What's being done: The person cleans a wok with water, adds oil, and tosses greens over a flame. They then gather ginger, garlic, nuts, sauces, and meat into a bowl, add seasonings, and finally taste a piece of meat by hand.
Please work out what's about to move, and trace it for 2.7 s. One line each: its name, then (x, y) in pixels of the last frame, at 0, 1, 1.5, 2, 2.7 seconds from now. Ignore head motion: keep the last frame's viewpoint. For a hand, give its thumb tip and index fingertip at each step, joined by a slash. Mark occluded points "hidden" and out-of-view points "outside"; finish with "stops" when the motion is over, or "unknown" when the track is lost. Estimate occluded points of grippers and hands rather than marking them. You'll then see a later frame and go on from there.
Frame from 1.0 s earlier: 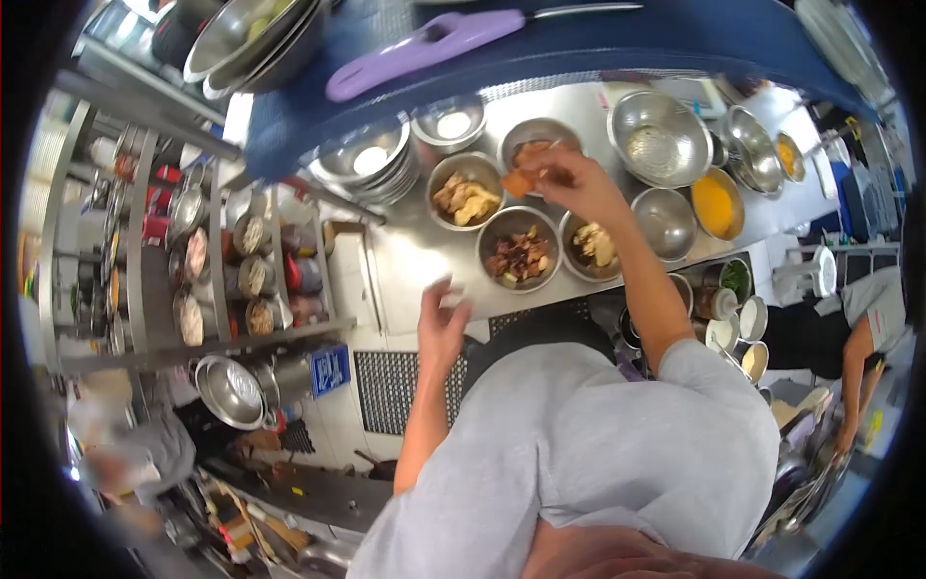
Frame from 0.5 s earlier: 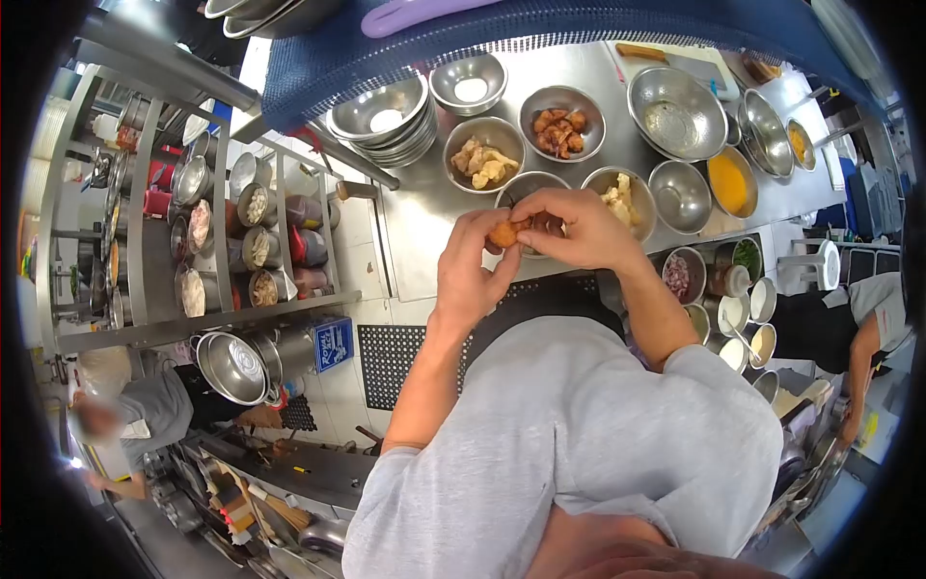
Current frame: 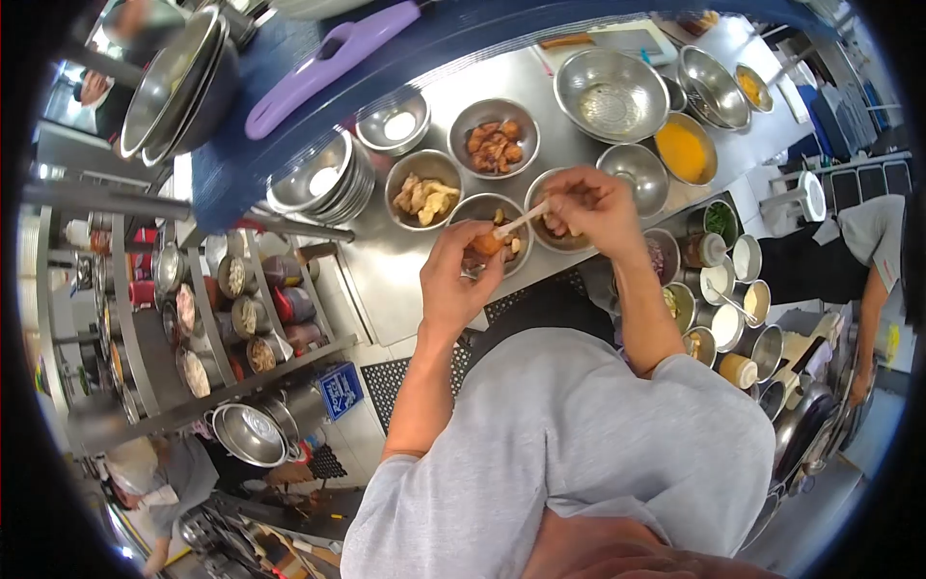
piece of orange-brown cooked meat: (499, 236) (485, 248) (403, 545) hidden hidden
left hand: (499, 253)/(484, 226) (470, 416)/(465, 416) (430, 430)/(434, 433) (430, 429)/(437, 432) (436, 411)/(438, 409)
right hand: (554, 202)/(552, 191) (496, 250)/(481, 239) (411, 548)/(396, 537) unknown

